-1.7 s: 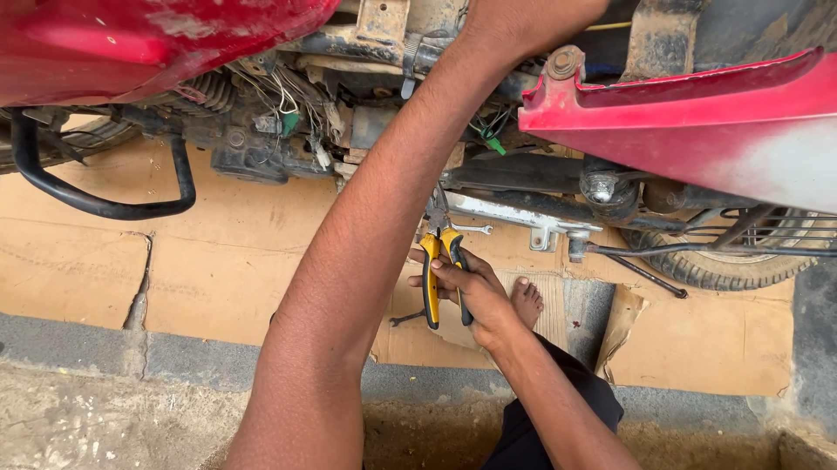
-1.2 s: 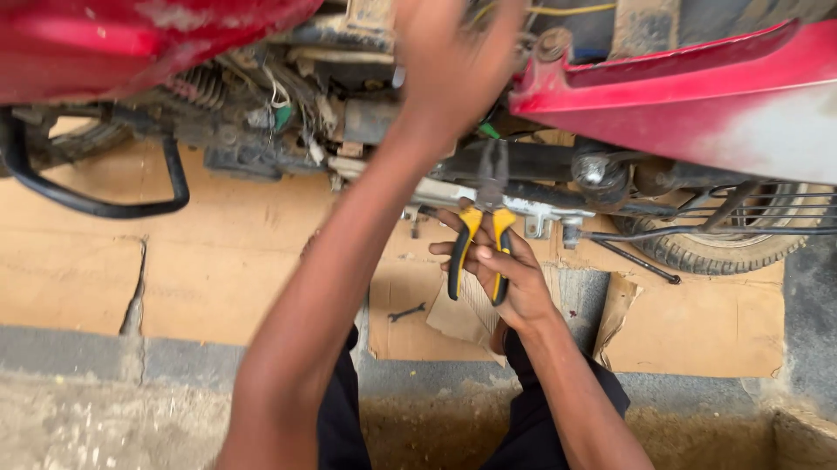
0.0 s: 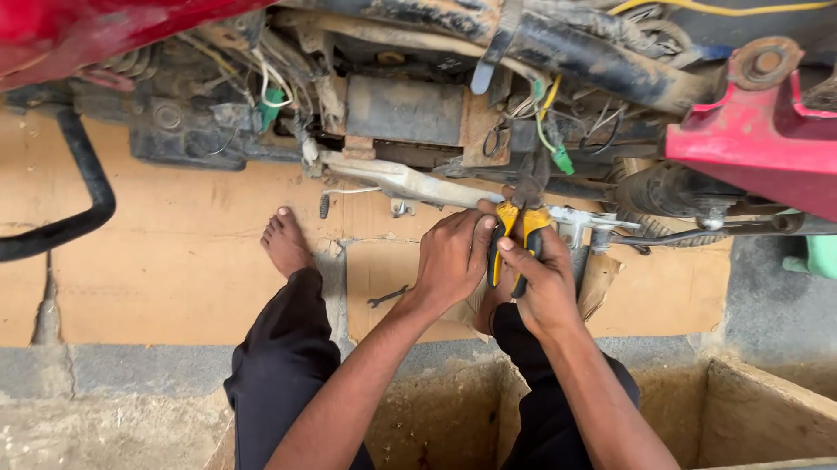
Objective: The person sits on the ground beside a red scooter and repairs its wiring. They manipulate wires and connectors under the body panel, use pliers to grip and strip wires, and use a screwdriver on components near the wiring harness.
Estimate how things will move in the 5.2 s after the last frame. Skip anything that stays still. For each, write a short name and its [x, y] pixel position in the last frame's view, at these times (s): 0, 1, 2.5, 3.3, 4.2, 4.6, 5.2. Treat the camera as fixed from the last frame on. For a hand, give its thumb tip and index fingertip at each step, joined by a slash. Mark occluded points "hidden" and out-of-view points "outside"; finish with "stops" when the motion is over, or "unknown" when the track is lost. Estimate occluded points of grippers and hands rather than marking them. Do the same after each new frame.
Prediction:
yellow and black handled pliers: [522, 219] [554, 233] [535, 250] [555, 251] [617, 290] [596, 263] [594, 266]
left hand: [490, 219]/[489, 223] [510, 231]/[506, 231] [505, 263]/[496, 241] [491, 266]/[500, 245] [524, 235]/[514, 234] [520, 226]/[513, 224] [499, 227]/[493, 224]
right hand: [504, 242]/[506, 197] [529, 268]/[533, 217] [513, 305]/[497, 226] [568, 298]/[500, 237] [648, 358]/[616, 351] [626, 306]/[568, 304] [620, 314]/[568, 310]

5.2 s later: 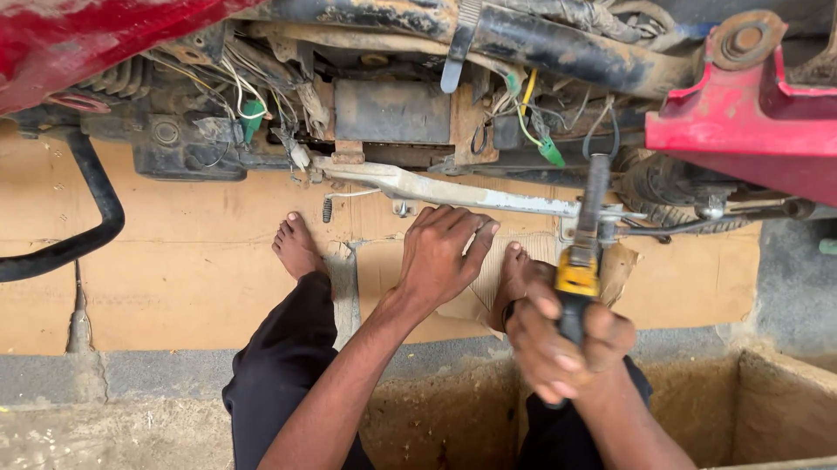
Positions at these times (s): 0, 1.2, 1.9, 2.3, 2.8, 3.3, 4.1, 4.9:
yellow and black handled pliers: [579, 272] [565, 263] [570, 266] [541, 271] [501, 260] [489, 255] [495, 253] [486, 239]
left hand: [490, 233]/[484, 231] [478, 238]/[478, 226] [470, 221]/[458, 177] [467, 221]/[462, 182] [475, 214]/[466, 185] [495, 232]/[475, 228] [505, 245]/[484, 240] [503, 226]/[470, 235]
right hand: [608, 321]/[556, 319] [545, 315]/[530, 290] [556, 316]/[530, 297] [533, 300]/[491, 284] [498, 266]/[478, 257] [488, 270]/[472, 263] [495, 266]/[483, 267] [498, 246]/[464, 256]

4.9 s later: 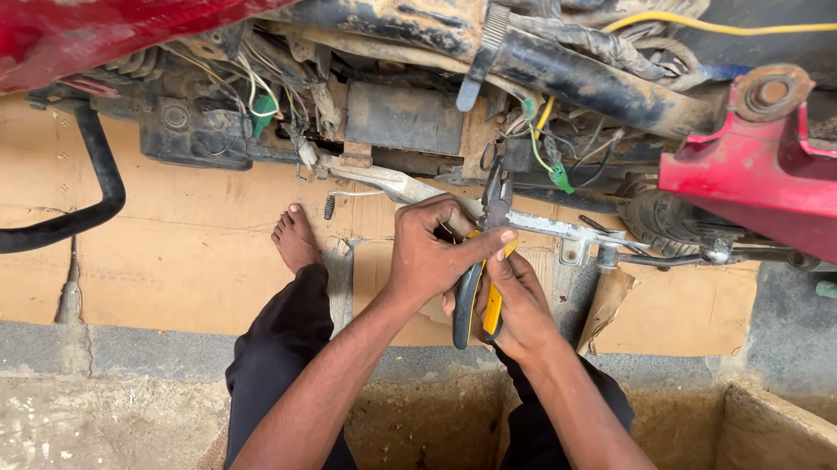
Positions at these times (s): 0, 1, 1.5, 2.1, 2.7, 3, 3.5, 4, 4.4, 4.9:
yellow and black handled pliers: [489, 248] [456, 259] [455, 270] [418, 258] [410, 204] [423, 173] [435, 161] [429, 146] [434, 162] [415, 163]
left hand: [508, 238]/[473, 242] [465, 244]/[427, 253] [457, 254]/[426, 264] [404, 242]/[398, 249] [390, 229]/[381, 221] [408, 218]/[414, 230] [415, 207]/[440, 228] [437, 202]/[452, 218] [416, 190]/[438, 229] [418, 195]/[421, 216]
right hand: [500, 256]/[465, 261] [470, 255]/[428, 274] [475, 266]/[427, 292] [410, 280]/[406, 271] [400, 253]/[400, 191] [405, 211]/[410, 164] [397, 199]/[427, 155] [405, 184]/[443, 161] [405, 160]/[425, 180] [384, 188]/[415, 184]

